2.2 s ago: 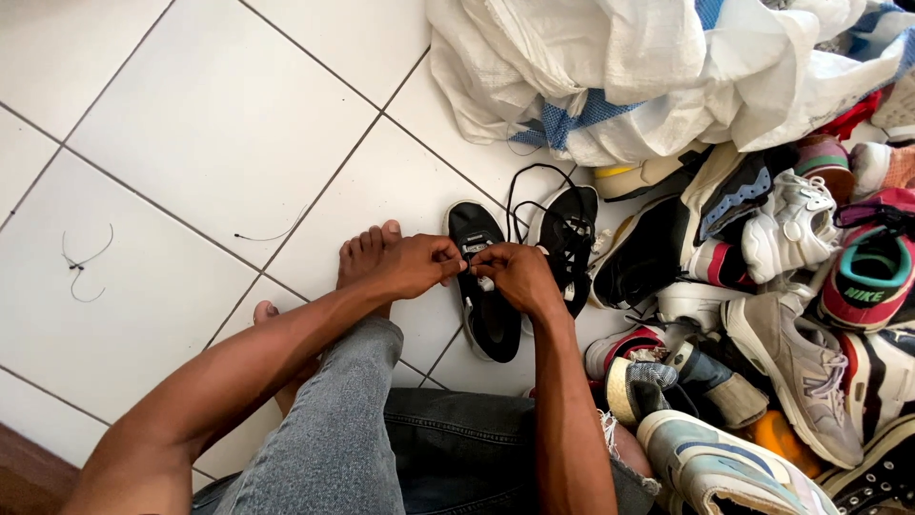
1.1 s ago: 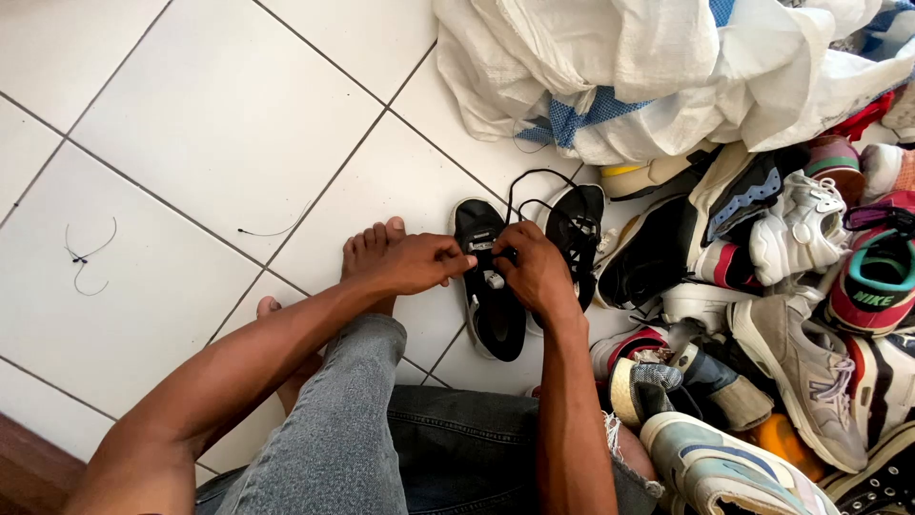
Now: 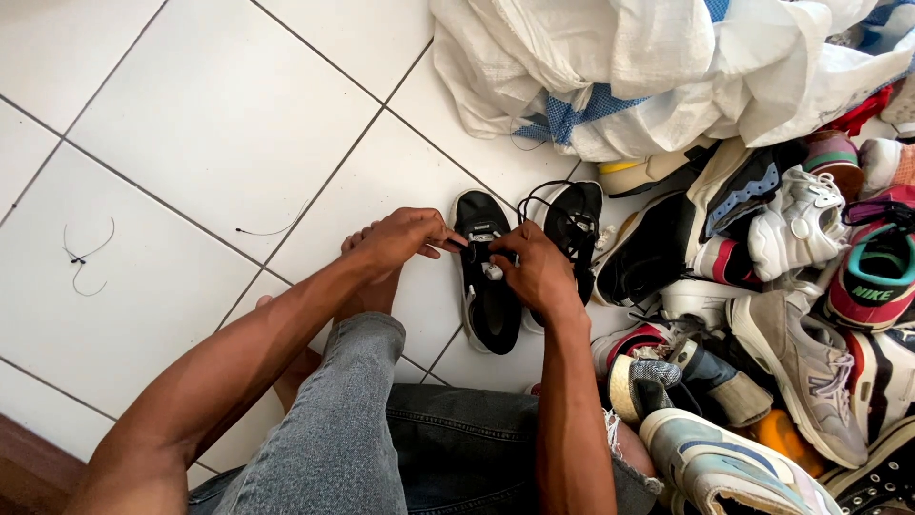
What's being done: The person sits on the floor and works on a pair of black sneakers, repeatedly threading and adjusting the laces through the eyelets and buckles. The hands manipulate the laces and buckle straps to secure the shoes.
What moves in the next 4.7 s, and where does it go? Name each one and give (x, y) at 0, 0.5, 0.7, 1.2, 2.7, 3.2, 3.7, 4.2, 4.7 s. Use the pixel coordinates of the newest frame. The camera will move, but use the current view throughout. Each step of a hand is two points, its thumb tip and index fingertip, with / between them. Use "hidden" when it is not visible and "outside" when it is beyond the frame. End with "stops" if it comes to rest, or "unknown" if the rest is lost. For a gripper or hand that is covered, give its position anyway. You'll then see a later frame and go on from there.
left hand: (443, 233)/(444, 244) (444, 205)/(441, 218) (449, 216)/(444, 230) (458, 254)/(458, 256) (459, 244)/(443, 261) (465, 252)/(466, 254) (462, 243)/(454, 252) (460, 250)/(459, 254) (451, 256)/(448, 264)
right hand: (499, 257)/(492, 252) (499, 257)/(495, 243) (497, 259)/(497, 250) (491, 263)/(488, 244) (492, 227)/(511, 225) (504, 228)/(507, 218) (544, 209)/(557, 192) (558, 207)/(556, 192) (537, 236)/(529, 223)

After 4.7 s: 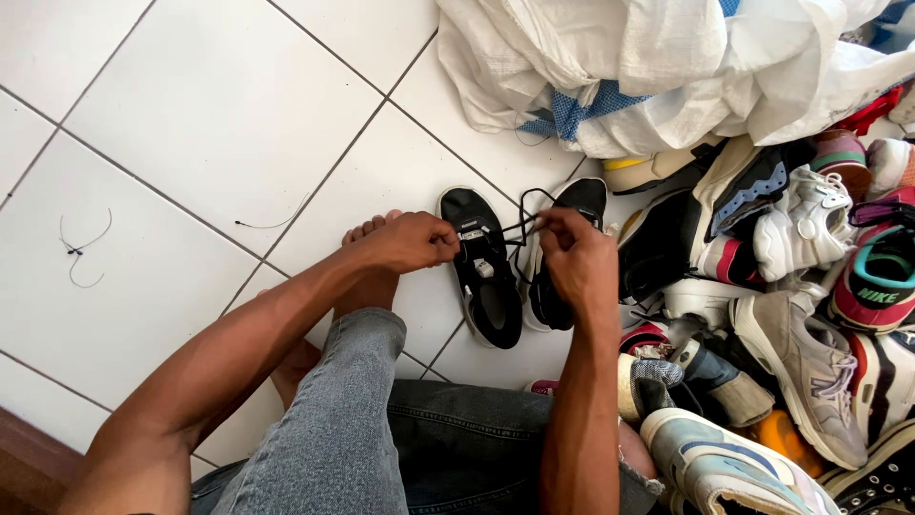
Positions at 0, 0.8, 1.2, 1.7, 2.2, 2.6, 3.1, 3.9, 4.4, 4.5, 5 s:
black shoelace: (510, 232) (508, 235) (506, 237) (503, 238) (502, 241) (501, 242) (496, 240) (490, 240) stops
right hand: (542, 234)/(534, 220) (528, 252)/(529, 240) (521, 252)/(517, 238) (523, 236)/(526, 237) (528, 245)/(519, 251) (529, 255)/(522, 262) (518, 240)/(512, 246) (519, 227)/(510, 229) (500, 233)/(499, 237) (498, 235)/(497, 239) (501, 243)/(494, 243)

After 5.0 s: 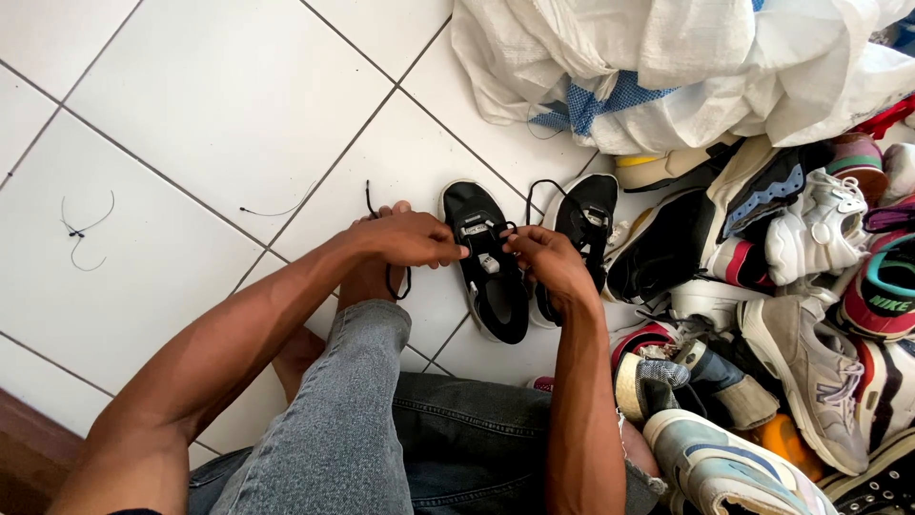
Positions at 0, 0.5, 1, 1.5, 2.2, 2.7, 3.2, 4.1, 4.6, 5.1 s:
left hand: (463, 253)/(449, 266) (462, 252)/(449, 268) (470, 258)/(444, 265) (461, 254)/(453, 265) (454, 262)/(455, 273) (458, 250)/(458, 267) (459, 250)/(458, 257) stops
right hand: (511, 237)/(504, 237) (511, 235)/(508, 238) (495, 239)/(493, 245) (509, 244)/(505, 231) (513, 243)/(512, 239) (496, 244)/(486, 225) (498, 238)/(491, 229) (500, 230)/(504, 235) stops

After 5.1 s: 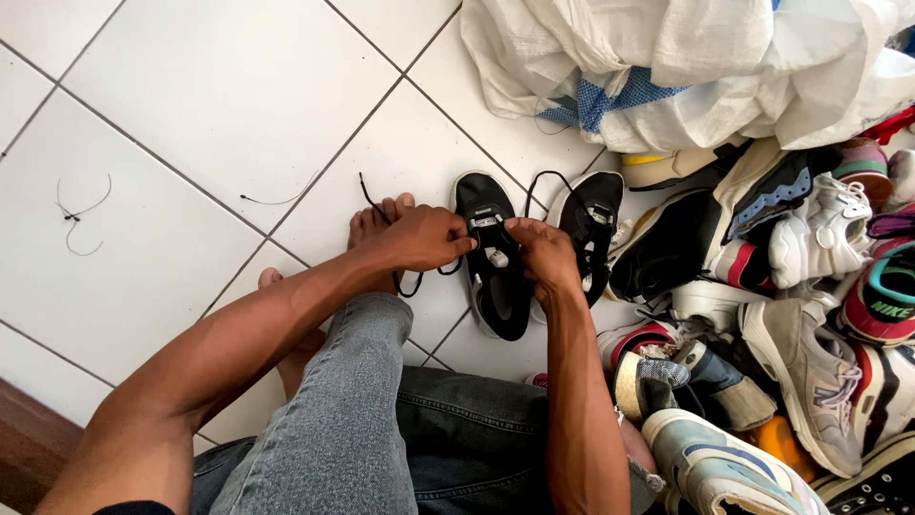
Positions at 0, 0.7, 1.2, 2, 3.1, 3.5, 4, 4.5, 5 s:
black sneaker: (586, 240) (586, 240) (586, 240) (586, 240) (586, 240) (586, 240) (579, 245) (578, 247) (557, 241)
left hand: (470, 237)/(464, 246) (499, 230)/(498, 227) (502, 231)/(498, 222) (464, 247)/(468, 241) (446, 253)/(451, 260) (470, 247)/(456, 253) (474, 218)/(470, 233) (469, 214)/(464, 231) (467, 218)/(463, 236)
right hand: (510, 225)/(506, 224) (513, 224)/(508, 227) (512, 224)/(512, 222) (527, 242)/(525, 239) (512, 238)/(512, 233) (518, 230)/(518, 215) (574, 222)/(565, 215) (617, 250)/(609, 258) (582, 248)/(587, 231)

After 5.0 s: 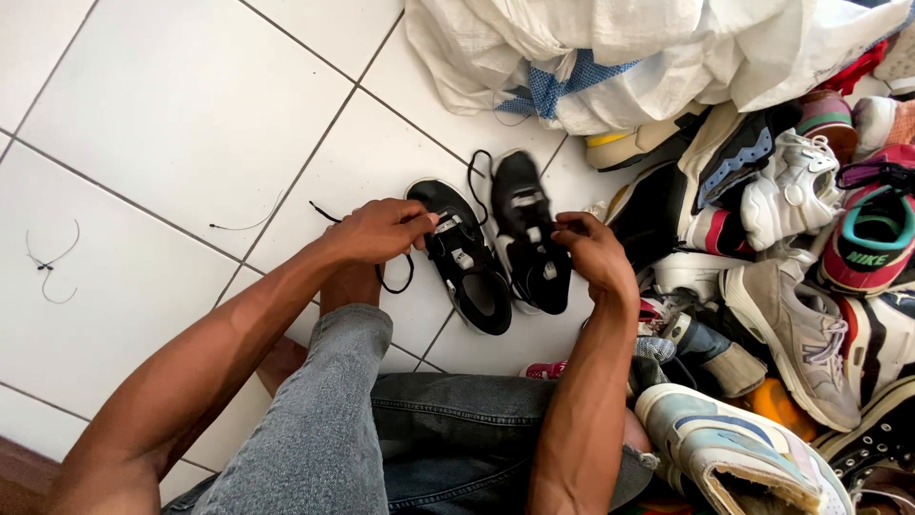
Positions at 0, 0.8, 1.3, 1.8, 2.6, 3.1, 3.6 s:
black shoelace: (456, 236) (444, 241) (442, 242) stops
left hand: (432, 221)/(432, 239) (435, 222)/(434, 235) (429, 221)/(433, 238) (431, 225)/(426, 250) (418, 258)/(417, 269) stops
right hand: (554, 235)/(559, 218) (548, 262)/(549, 232) (545, 264)/(545, 232) (554, 261)/(548, 229) (553, 257)/(545, 231) stops

